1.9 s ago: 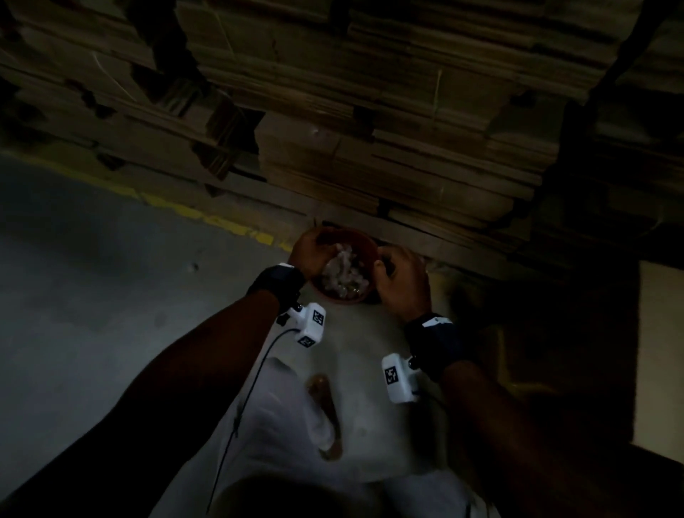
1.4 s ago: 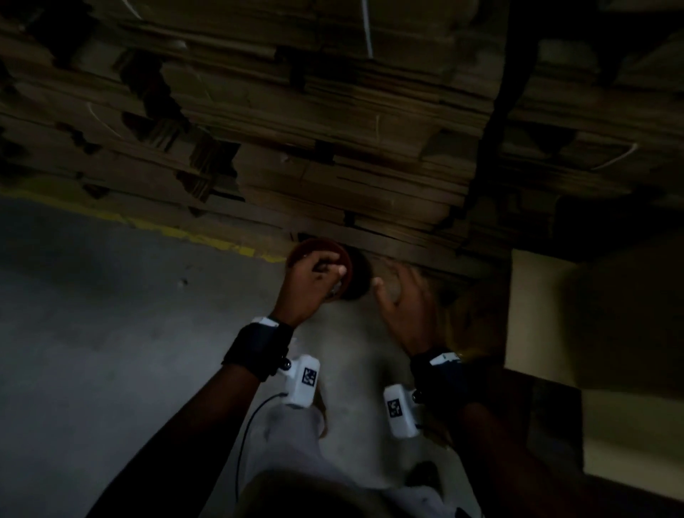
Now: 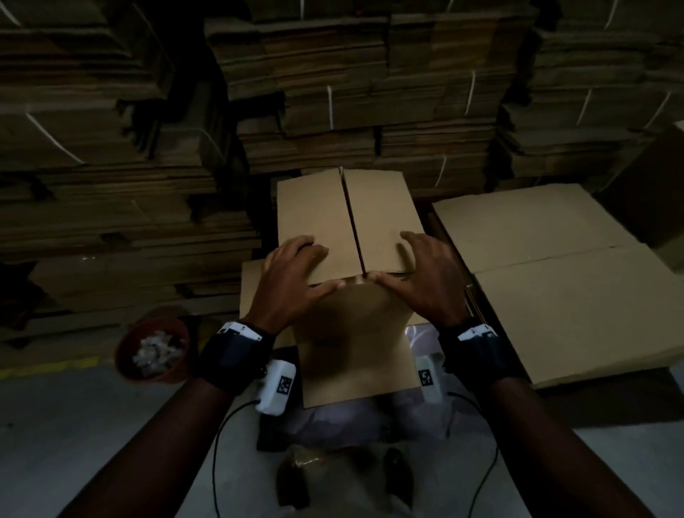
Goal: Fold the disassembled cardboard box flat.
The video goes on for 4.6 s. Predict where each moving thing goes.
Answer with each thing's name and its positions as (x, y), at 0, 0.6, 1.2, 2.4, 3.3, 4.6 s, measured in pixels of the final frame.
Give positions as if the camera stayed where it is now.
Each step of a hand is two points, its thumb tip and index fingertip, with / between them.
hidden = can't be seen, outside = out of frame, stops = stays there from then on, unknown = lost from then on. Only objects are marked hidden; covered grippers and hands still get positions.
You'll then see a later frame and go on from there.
brown cardboard box: (347, 272) (329, 267) (327, 268) (347, 266) (348, 270) (383, 242)
left hand: (342, 282)/(326, 252) (245, 270)/(235, 250) (289, 256)/(248, 251) (353, 266)/(357, 258) (322, 275)/(271, 252) (303, 340)/(268, 323)
right hand: (372, 271)/(401, 234) (472, 243)/(463, 207) (413, 234)/(415, 210) (375, 274)/(358, 256) (417, 269)/(435, 222) (327, 283)/(321, 274)

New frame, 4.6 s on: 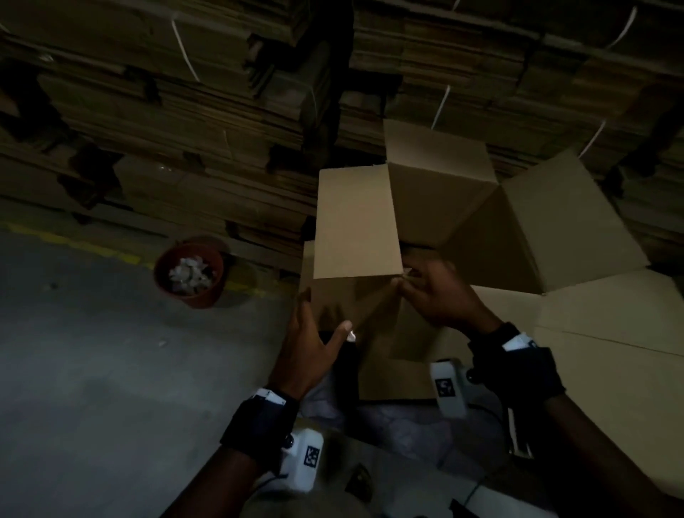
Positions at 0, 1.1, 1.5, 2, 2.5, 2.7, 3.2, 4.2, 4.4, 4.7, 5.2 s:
brown cardboard box: (438, 256) (417, 268) (351, 323) (341, 337) (345, 341) (388, 342) (578, 385) (585, 363) (581, 361) (584, 361) (589, 345)
left hand: (346, 319)/(317, 290) (377, 246)/(341, 235) (272, 280)/(272, 258) (250, 308)/(249, 290) (260, 309)/(265, 282) (308, 299)/(307, 263) (552, 305)/(563, 272) (571, 261)/(564, 252) (575, 259)/(554, 250) (586, 269)/(564, 253) outside/(679, 465)
right hand: (395, 276)/(388, 265) (440, 307)/(467, 277) (353, 329)/(368, 310) (410, 390)/(444, 400) (441, 389)/(456, 386) (502, 403)/(518, 394) outside (639, 444)/(666, 493) (635, 441)/(657, 491) (634, 445)/(667, 490) outside

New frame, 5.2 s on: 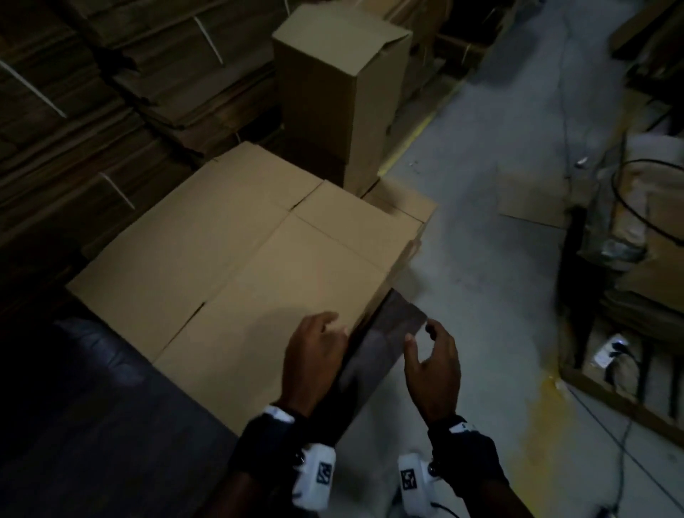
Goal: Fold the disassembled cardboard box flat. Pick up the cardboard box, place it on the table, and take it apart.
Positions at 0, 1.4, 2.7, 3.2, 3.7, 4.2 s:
brown cardboard box: (404, 205) (404, 205) (434, 190) (495, 225) (593, 335) (643, 488)
left hand: (343, 333)/(336, 322) (460, 189)/(447, 192) (435, 203)/(407, 217) (514, 241)/(497, 274) (642, 351)/(653, 408) outside
right hand: (408, 339)/(427, 324) (479, 175)/(475, 166) (454, 179)/(443, 164) (503, 203)/(470, 190) (574, 303)/(525, 300) (607, 432)/(539, 438)

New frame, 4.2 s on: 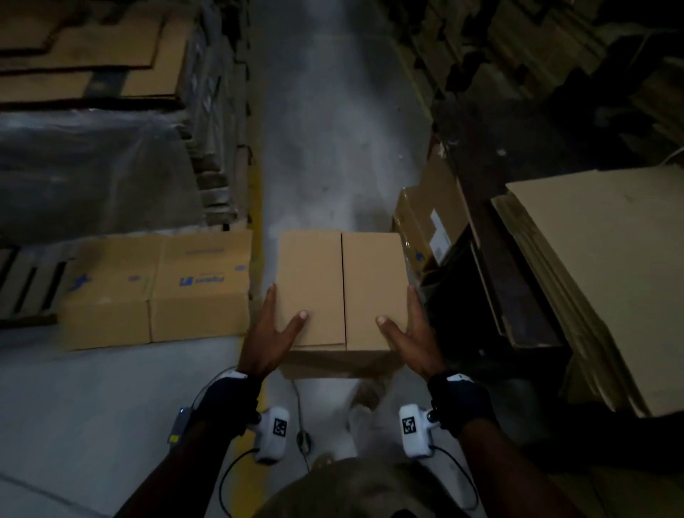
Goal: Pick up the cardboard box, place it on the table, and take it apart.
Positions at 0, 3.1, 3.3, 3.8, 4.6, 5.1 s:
brown cardboard box: (342, 299) (561, 26) (560, 38) (562, 47) (567, 40) (568, 42)
left hand: (304, 309)/(271, 281) outside (525, 2)/outside (541, 21)/(538, 22) (570, 24)/(580, 34) (572, 21)/(586, 27)
right hand: (380, 316)/(409, 284) (588, 69)/(621, 68) (582, 76)/(599, 73) (597, 53)/(620, 54) (562, 43)/(564, 42) (576, 40)/(579, 43)

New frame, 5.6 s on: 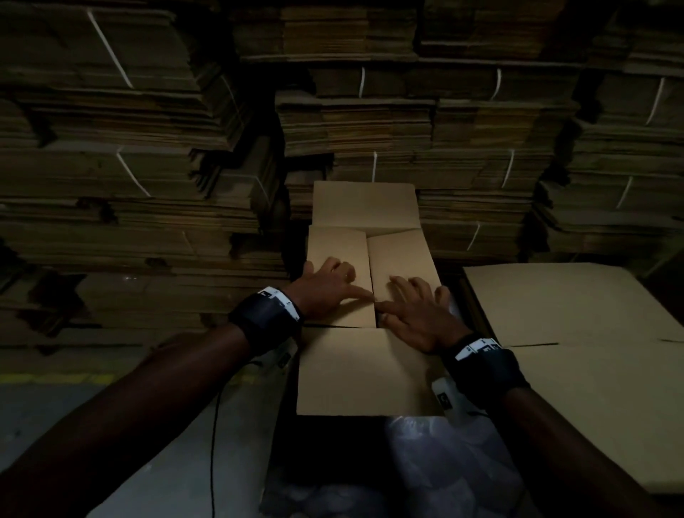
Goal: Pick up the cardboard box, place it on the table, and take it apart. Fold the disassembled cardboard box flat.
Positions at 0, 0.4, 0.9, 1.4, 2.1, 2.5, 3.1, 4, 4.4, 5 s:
brown cardboard box: (369, 304) (377, 305) (383, 305) (371, 300) (370, 287) (371, 292) (375, 304) (407, 286) (408, 289) (400, 309)
strip of clear packing tape: hidden hidden hidden hidden hidden hidden hidden (390, 318) (407, 261) (401, 277)
left hand: (348, 296)/(374, 292) (362, 290)/(382, 284) (321, 227)/(298, 246) (339, 354)/(292, 294) (327, 350)/(278, 300) (309, 356)/(288, 356) (326, 319)/(303, 274) (332, 310)/(320, 295) (327, 290)/(319, 268) (321, 260)/(316, 231)
right hand: (383, 316)/(371, 308) (389, 316)/(379, 305) (489, 261)/(476, 254) (423, 354)/(433, 297) (342, 323)/(349, 297) (313, 327)/(315, 331) (429, 285)/(414, 289) (449, 336)/(453, 317) (471, 309)/(492, 292) (491, 268)/(478, 249)

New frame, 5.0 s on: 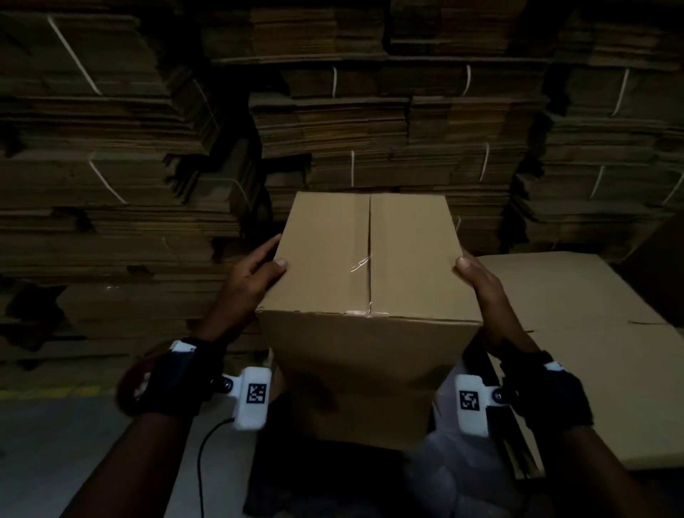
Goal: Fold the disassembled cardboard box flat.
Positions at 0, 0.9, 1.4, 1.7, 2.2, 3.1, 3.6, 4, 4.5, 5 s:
brown cardboard box: (369, 304) (359, 321) (362, 319) (362, 320) (366, 321) (363, 323) (361, 321) (362, 324) (360, 321) (360, 318)
strip of clear packing tape: (367, 272) (369, 301) (365, 299) (365, 297) (363, 270) (375, 250) (360, 234) (364, 245) (365, 223) (365, 227)
left hand: (288, 259)/(284, 231) (363, 320)/(354, 306) (383, 342)/(359, 303) (365, 323)/(361, 306) (364, 236)/(365, 260) (378, 250)/(373, 240) (352, 221)/(352, 220) (371, 239)/(361, 244) (365, 226)/(357, 225) (366, 224)/(365, 227)
right hand: (455, 260)/(444, 242) (418, 273)/(424, 262) (420, 275)/(415, 265) (421, 276)/(418, 265) stops

